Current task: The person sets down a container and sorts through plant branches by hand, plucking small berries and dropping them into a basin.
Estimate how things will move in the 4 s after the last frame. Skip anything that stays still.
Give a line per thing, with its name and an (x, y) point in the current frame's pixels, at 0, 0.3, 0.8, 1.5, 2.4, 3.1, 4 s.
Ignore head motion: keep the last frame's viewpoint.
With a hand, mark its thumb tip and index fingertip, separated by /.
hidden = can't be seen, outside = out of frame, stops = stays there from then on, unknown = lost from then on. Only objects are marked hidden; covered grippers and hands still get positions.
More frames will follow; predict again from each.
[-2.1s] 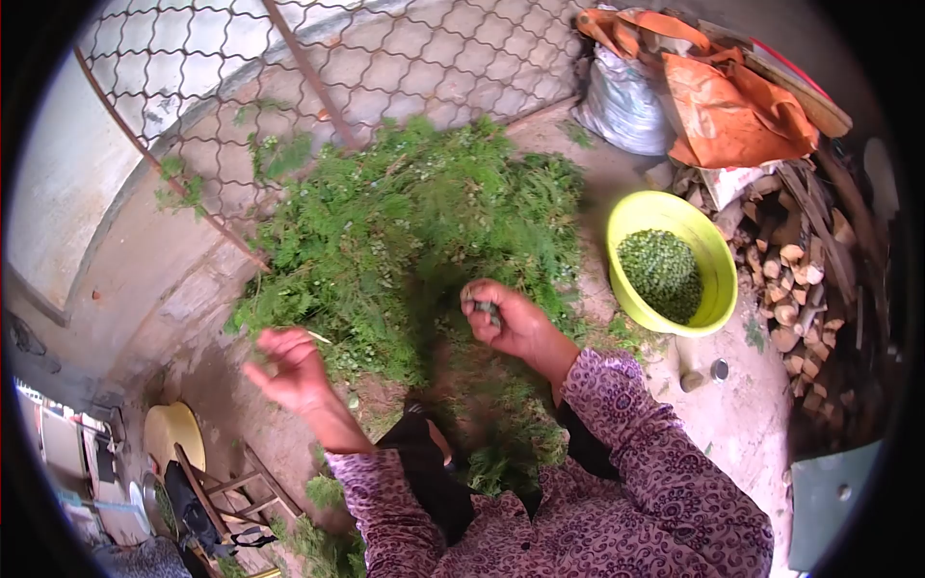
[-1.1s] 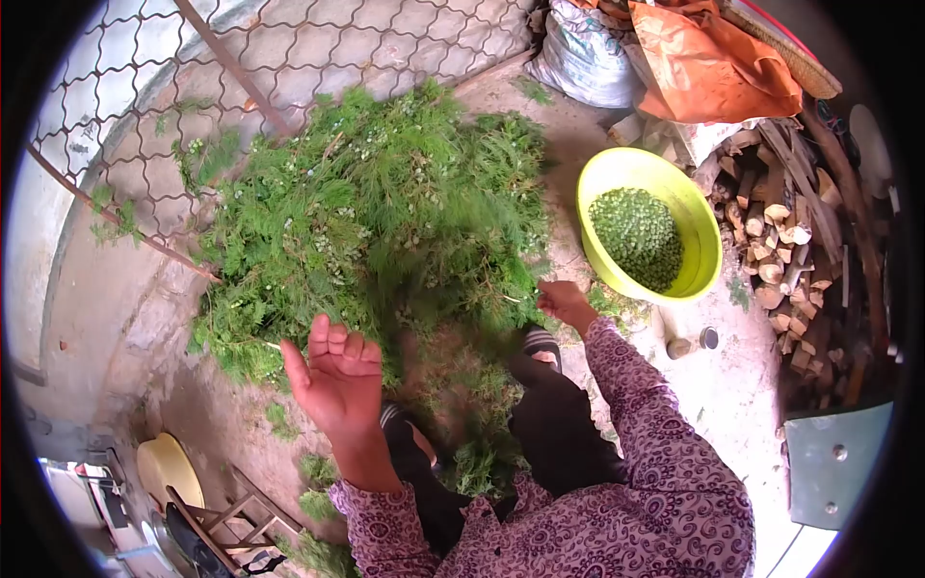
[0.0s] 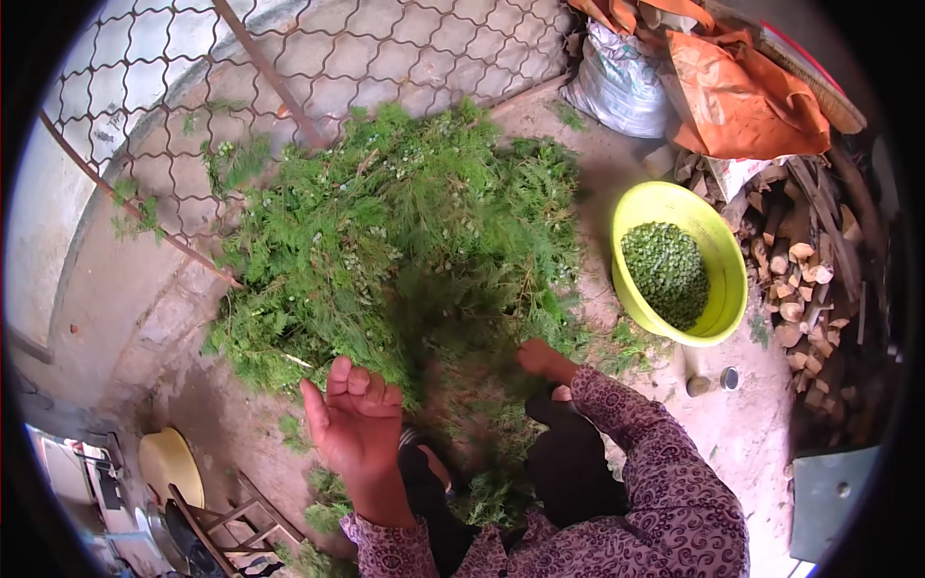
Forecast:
green cypress branch: (484, 282) (477, 316) (356, 305) (308, 385) (414, 323) (488, 312) (486, 379)
left hand: (302, 384)/(342, 361) (289, 392)/(324, 376) (335, 391)/(346, 367) (301, 406)/(320, 374) (432, 368)/(425, 354) (493, 381)/(485, 365) (510, 452)/(509, 370)
right hand: (519, 359)/(524, 360) (533, 389)/(531, 383) (457, 408)/(458, 407) (446, 453)/(418, 426) (502, 314)/(502, 301) (539, 274)/(527, 268) (499, 324)/(489, 313)

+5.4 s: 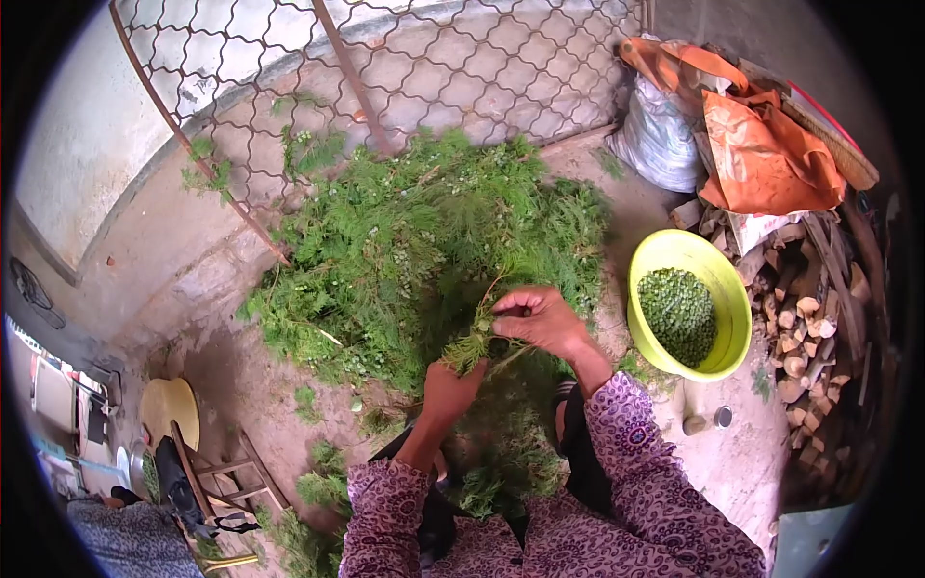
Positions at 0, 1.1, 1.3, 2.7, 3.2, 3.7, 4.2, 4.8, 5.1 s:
green cypress branch: (477, 335) (486, 319) (489, 317) (480, 334) (479, 331) (443, 308) (457, 311) (445, 304) (452, 299)
left hand: (482, 360)/(478, 349) (473, 361)/(473, 359) (474, 361)/(475, 359) (479, 364)/(470, 361) (475, 363)/(470, 358) (432, 340)/(435, 328) (440, 318)/(458, 317) (431, 312)/(451, 313) (453, 325)/(468, 311)
right hand: (497, 324)/(496, 316) (542, 282)/(538, 276) (524, 304)/(522, 288) (488, 345)/(487, 331) (495, 329)/(500, 324) (665, 276)/(708, 256) (532, 310)/(530, 284) (536, 302)/(526, 282) (514, 353)/(485, 345)

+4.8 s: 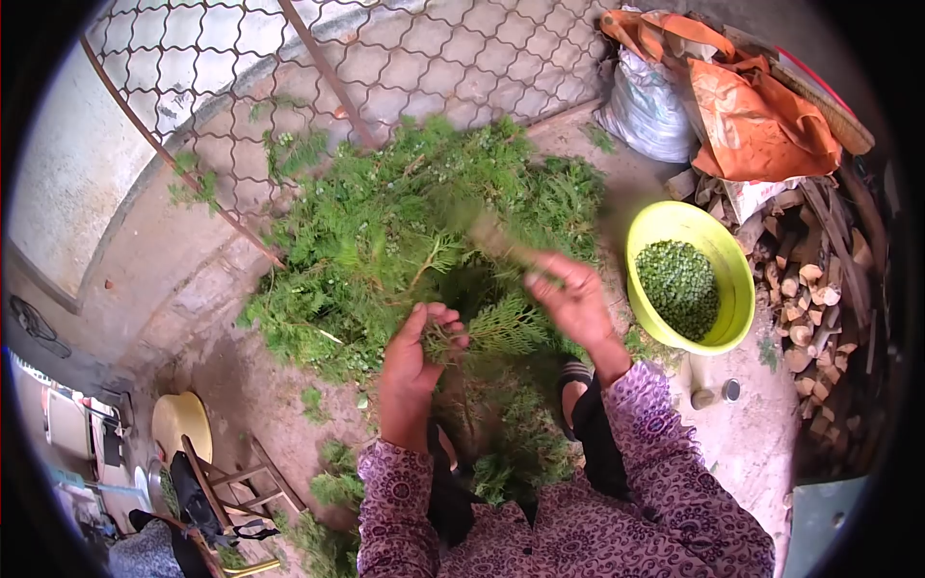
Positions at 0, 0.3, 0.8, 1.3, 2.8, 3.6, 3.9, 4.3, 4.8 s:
green cypress branch: (434, 296) (439, 291) (438, 292) (441, 290) (474, 294) (471, 289) (478, 286) (477, 288) (478, 293)
left hand: (419, 306)/(440, 306) (441, 318)/(457, 302) (426, 324)/(421, 295) (412, 326)/(414, 299) (488, 343)/(490, 342) (470, 345)/(468, 341) (486, 341)/(484, 333) (481, 347)/(481, 340) (485, 348)/(483, 339)
right hand: (525, 289)/(513, 268) (506, 342)/(475, 336) (540, 286)/(536, 263) (552, 275)/(538, 268) (519, 284)/(517, 274) (503, 304)/(506, 287) (510, 275)/(519, 263) (554, 241)/(559, 234) (500, 294)/(498, 278)

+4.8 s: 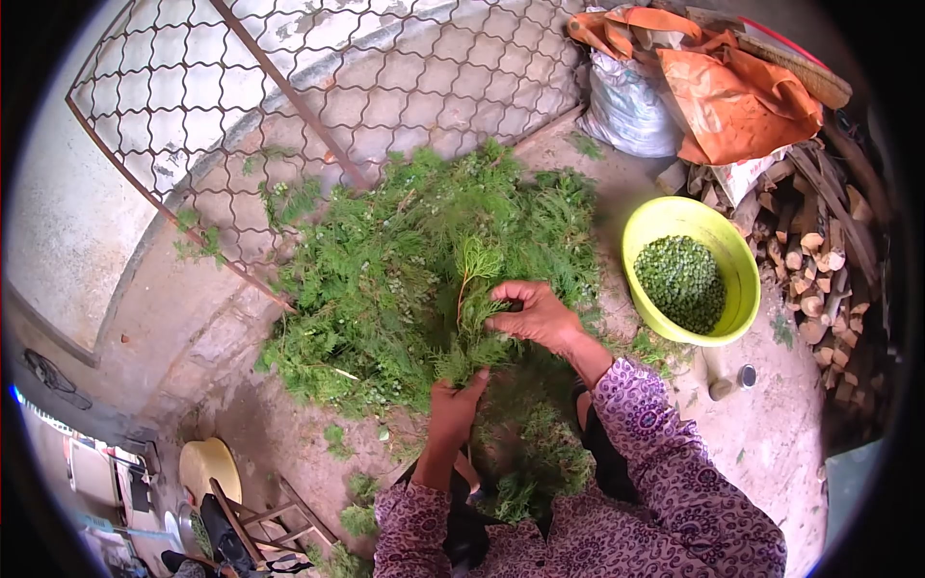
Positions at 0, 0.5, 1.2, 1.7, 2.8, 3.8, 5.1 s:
green cypress branch: (471, 321) (467, 315) (446, 317) (445, 318) (461, 326) (447, 325) (451, 308)
left hand: (483, 372)/(481, 364) (473, 373)/(477, 369) (462, 372)/(467, 368) (460, 376)/(459, 370) (475, 375)/(478, 376) (467, 374)/(474, 374) (451, 383)/(465, 366)
right hand: (489, 320)/(486, 304) (540, 261)/(538, 259) (483, 315)/(485, 313) (537, 254)/(537, 252) (488, 328)/(485, 315) (496, 292)/(497, 291) (655, 224)/(633, 222)

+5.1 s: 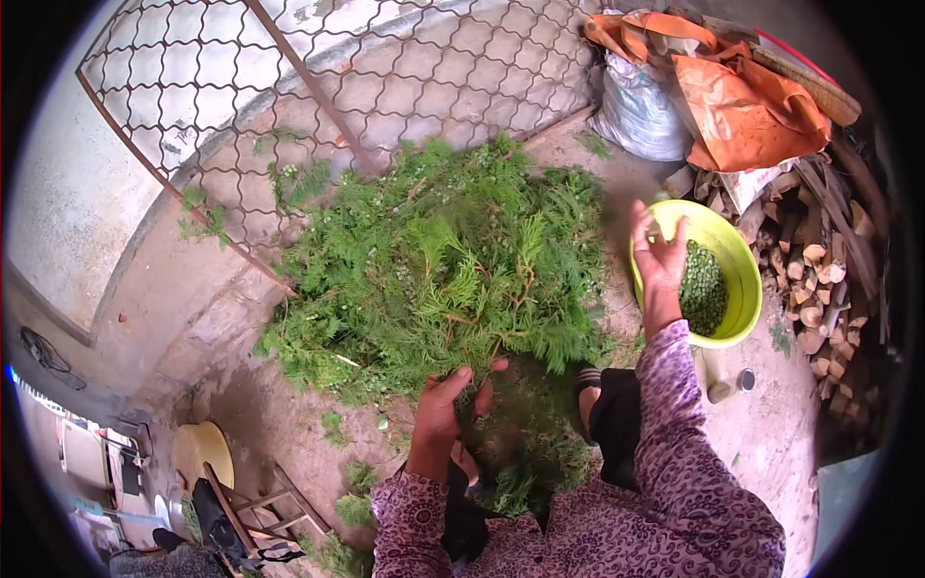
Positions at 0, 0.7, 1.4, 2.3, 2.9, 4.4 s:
green cypress branch: (470, 292) (485, 295) (500, 304) (473, 300) (344, 478) hidden
left hand: (467, 368)/(481, 352) (480, 355)/(499, 341) (490, 362)/(507, 350) (461, 347)/(483, 337) (357, 506)/(335, 490) (518, 431)/(524, 428)
right hand: (669, 222)/(646, 220) (527, 300)/(531, 271) (536, 301)/(525, 281) (660, 215)/(635, 219) (644, 213)/(623, 217) (548, 380)/(543, 377)

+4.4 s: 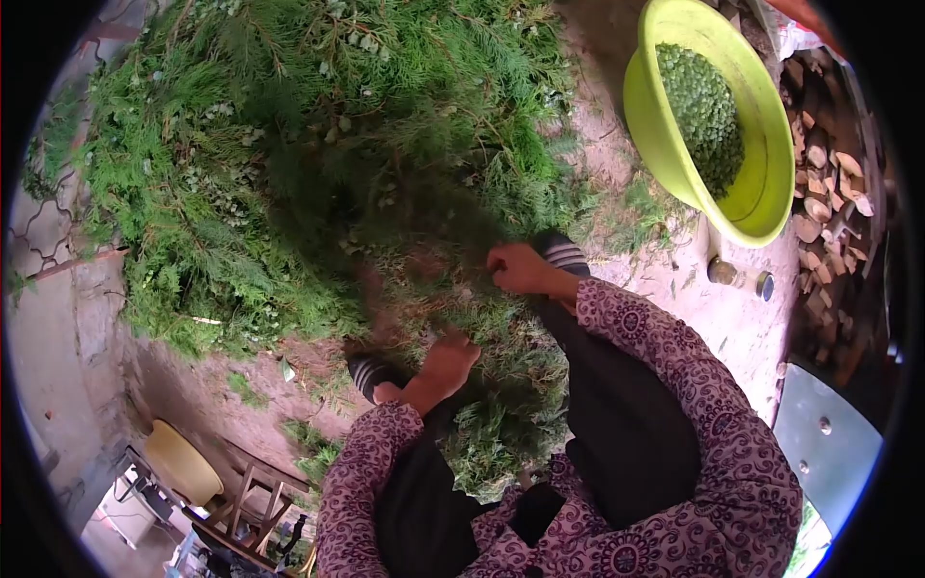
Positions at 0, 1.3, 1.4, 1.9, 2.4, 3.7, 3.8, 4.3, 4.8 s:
left hand: (468, 359)/(475, 352) (474, 341)/(469, 342) (477, 346)/(473, 345) (370, 334)/(359, 319) (417, 335)/(412, 322) (464, 364)/(462, 339) stops
right hand: (498, 276)/(489, 268) (480, 339)/(491, 339) (486, 343)/(497, 343) (531, 228)/(514, 223) (491, 288)/(482, 286) (559, 181)/(567, 170) (560, 183)/(567, 173) (649, 119)/(646, 125) (513, 188)/(525, 169)

